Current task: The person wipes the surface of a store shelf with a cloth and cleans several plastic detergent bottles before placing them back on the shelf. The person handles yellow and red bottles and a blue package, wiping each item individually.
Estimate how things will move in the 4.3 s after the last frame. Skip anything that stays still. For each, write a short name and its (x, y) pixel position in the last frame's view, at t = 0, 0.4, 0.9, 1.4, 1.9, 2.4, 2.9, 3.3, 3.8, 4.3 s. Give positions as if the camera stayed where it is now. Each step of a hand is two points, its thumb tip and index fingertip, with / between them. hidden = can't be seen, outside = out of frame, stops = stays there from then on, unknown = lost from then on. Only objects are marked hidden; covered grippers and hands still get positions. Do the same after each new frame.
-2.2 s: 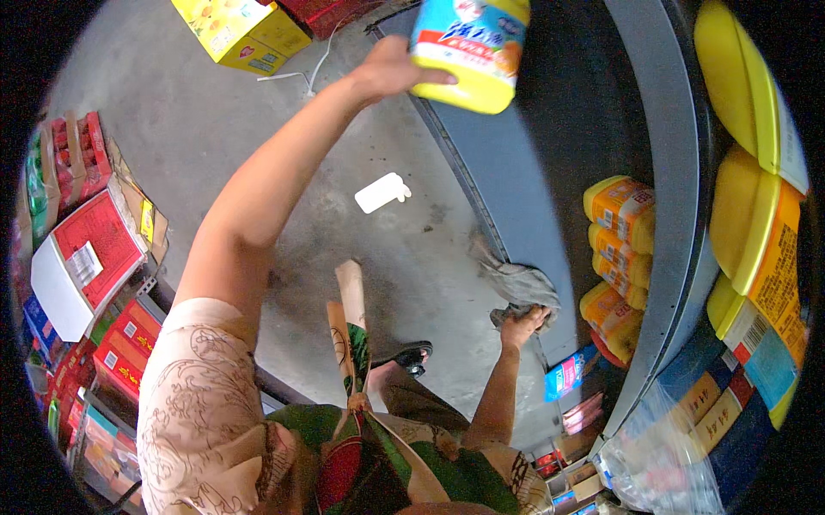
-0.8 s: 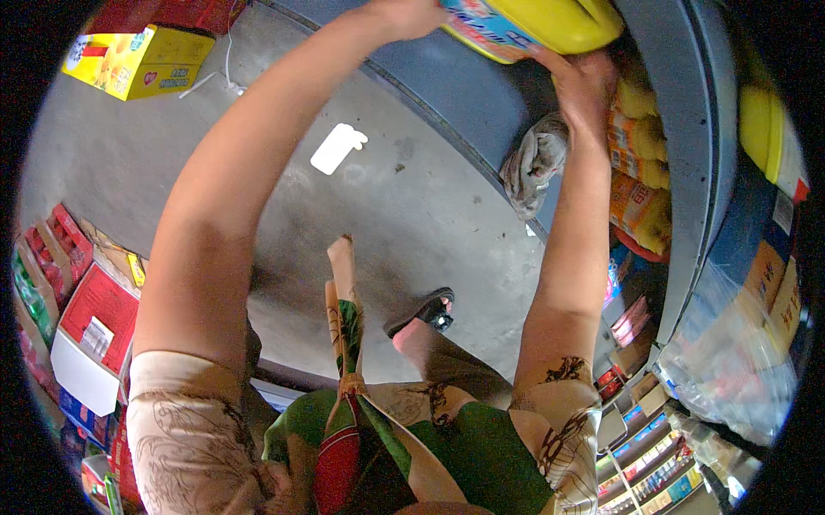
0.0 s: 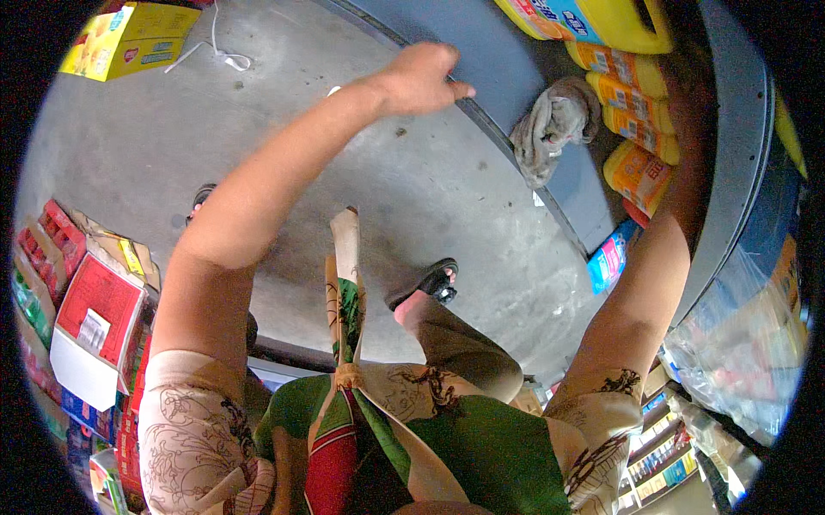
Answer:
grey cleaning cloth: (554, 126) (554, 126) (578, 139) (612, 117) (585, 146) (589, 140) (584, 103) (588, 95) (577, 170) (524, 193)
yellow pump bottle with orange label: (621, 67) (585, 87) (585, 103) (575, 87) (586, 102) (564, 97) (551, 88) (554, 86) (552, 86) (545, 95)
left hand: (471, 90)/(446, 77) (511, 148)/(500, 88) (553, 180)/(571, 76) (561, 160)/(580, 65) (570, 166)/(586, 81) (556, 86)/(562, 53) (592, 88)/(581, 43) (582, 100)/(580, 58) (588, 91)/(587, 56) (591, 56)/(582, 25)
right hand: (664, 64)/(683, 48) (605, 107)/(637, 95) (516, 154)/(538, 126) (626, 120)/(622, 118) (616, 146)/(616, 142) (621, 125)/(629, 116) (619, 74)/(625, 64) (578, 93)/(585, 76) (608, 151)/(600, 120) (569, 197)/(577, 178)

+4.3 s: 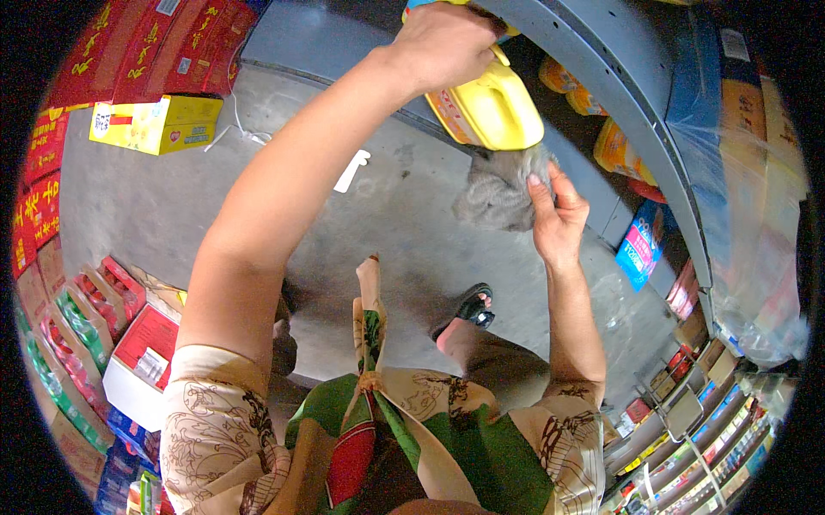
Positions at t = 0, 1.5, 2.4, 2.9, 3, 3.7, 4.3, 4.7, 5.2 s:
grey cleaning cloth: (503, 191) (507, 122) (522, 157) (515, 112) (513, 104) (554, 148) (535, 149) hidden hidden
yellow pump bottle with orange label: (487, 100) (503, 73) (478, 77) (433, 73) (434, 69) (458, 75) (462, 98) (407, 78) (319, 54)
left hand: (488, 51)/(474, 30) (482, 100)/(464, 73) (454, 88)/(460, 48) (400, 96)/(389, 59) (395, 100)/(385, 62) (435, 102)/(424, 72) (459, 81)/(457, 62) (390, 83)/(378, 73) (283, 31)/(274, 38)
right hand: (532, 176)/(535, 157) (482, 128)/(511, 100) (542, 135)/(554, 130) (487, 100)/(493, 75) (498, 64)/(506, 45) (533, 167)/(547, 151) (543, 132)/(552, 116) unknown

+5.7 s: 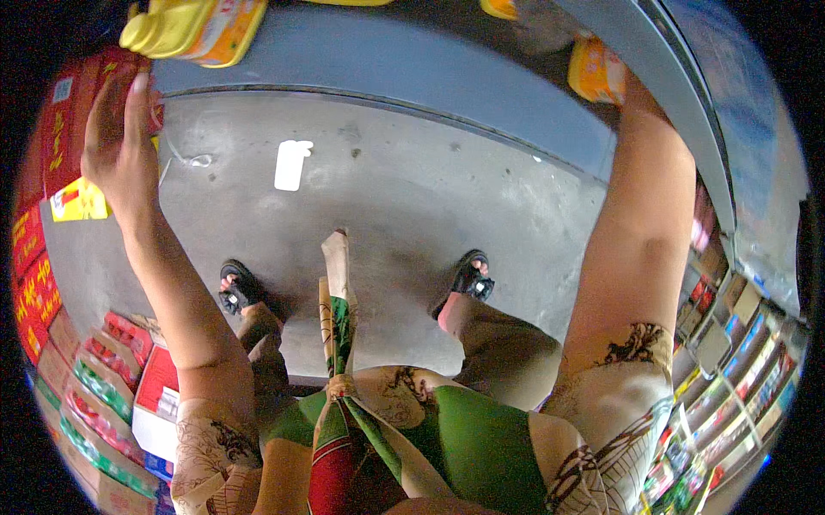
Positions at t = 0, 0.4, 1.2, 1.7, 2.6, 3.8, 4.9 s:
grey cleaning cloth: hidden hidden (503, 43) (471, 28) (458, 50) (495, 72) (508, 81)
yellow pump bottle with orange label: (500, 8) hidden hidden hidden hidden (382, 34) (407, 34)
left hand: (155, 68)/(142, 58) outside outside outside outside (346, 60)/(326, 16) (377, 86)/(363, 39)

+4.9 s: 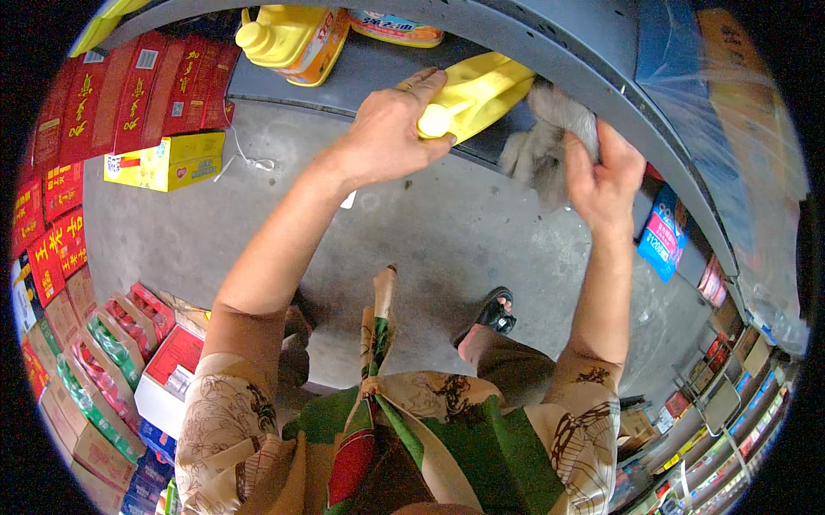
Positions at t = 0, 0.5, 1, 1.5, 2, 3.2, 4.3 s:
grey cleaning cloth: (548, 142) (522, 158) (503, 134) (486, 124) (485, 118) (496, 94) (518, 142)
yellow pump bottle with orange label: (477, 94) (491, 110) (449, 98) (452, 85) (462, 90) (459, 123) (469, 104)
left hand: (448, 131)/(441, 90) (437, 126)/(468, 74) (422, 61)/(416, 45) (427, 50)/(430, 50) (448, 120)/(452, 73) (417, 86)/(428, 71) (432, 118)/(426, 96)
right hand: (553, 140)/(552, 102) (555, 104)/(556, 84) (498, 148)/(503, 130) (496, 70)/(501, 60) (501, 43)/(492, 35) (490, 119)/(464, 68) (504, 130)/(539, 124)

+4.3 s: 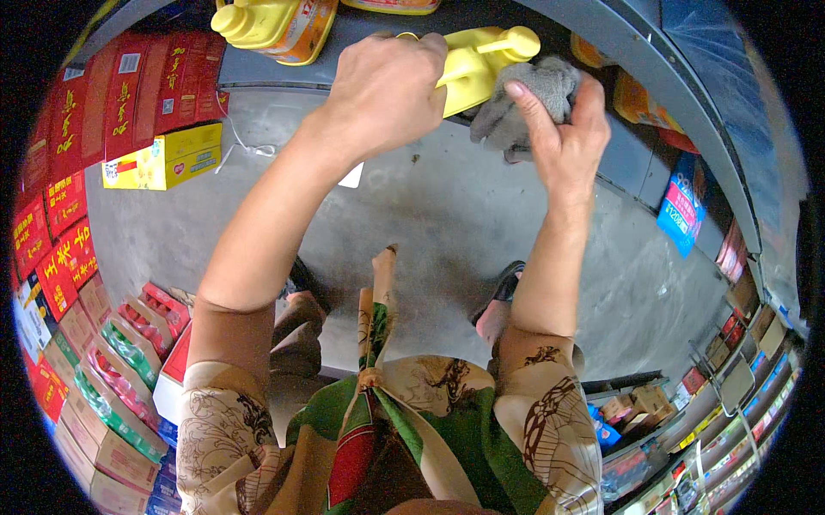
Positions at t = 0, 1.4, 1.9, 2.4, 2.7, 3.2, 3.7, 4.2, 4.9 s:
grey cleaning cloth: (528, 106) (495, 105) (490, 83) (513, 52) (551, 28) (550, 82) (539, 108) (583, 134) (639, 136)
yellow pump bottle with orange label: (470, 67) (445, 58) (423, 55) (384, 17) (384, 8) (380, 15) (367, 55) (458, 57) hidden
left hand: (430, 84)/(422, 62) (440, 68)/(420, 60) (413, 43)/(408, 42) (358, 53)/(335, 41) (367, 52)/(345, 25) (367, 55)/(338, 45) (365, 43)/(355, 26) (454, 42)/(446, 29) (553, 56)/(526, 37)
right hand: (511, 93)/(550, 85) (503, 108)/(503, 76) (454, 83)/(462, 81) (461, 53)/(465, 29) outside (548, 76)/(561, 66) (526, 120)/(529, 107) (566, 154)/(575, 132) (662, 130)/(672, 117)

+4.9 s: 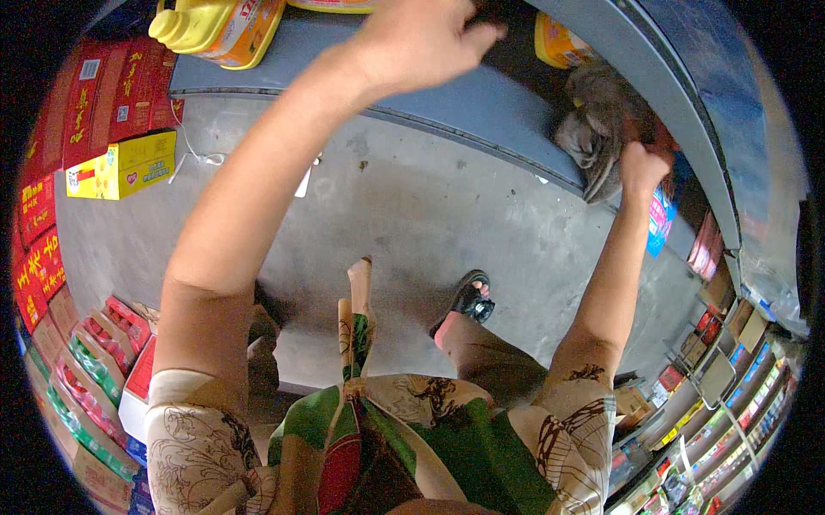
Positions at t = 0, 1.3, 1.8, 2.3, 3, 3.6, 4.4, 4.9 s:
grey cleaning cloth: (598, 129) (477, 148) (525, 142) (469, 105) (497, 92) (485, 63) (465, 132) (479, 102)
yellow pump bottle with orange label: (562, 42) (467, 52) (448, 45) (450, 50) (447, 81) (455, 74) (437, 52) (435, 54)
left hand: (490, 39)/(461, 22) (467, 147)/(427, 58) (453, 108)/(418, 28) (423, 106)/(409, 19) (401, 104)/(392, 39) (407, 106)/(412, 41) (437, 113)/(411, 63) (426, 108)/(407, 63)
right hand: (623, 121)/(635, 107) (486, 72)/(525, 46) (531, 136)/(543, 121) (521, 40)/(524, 33) (540, 37)/(541, 20) (502, 54)/(497, 30) (486, 90)/(499, 38) (498, 81)/(490, 40)

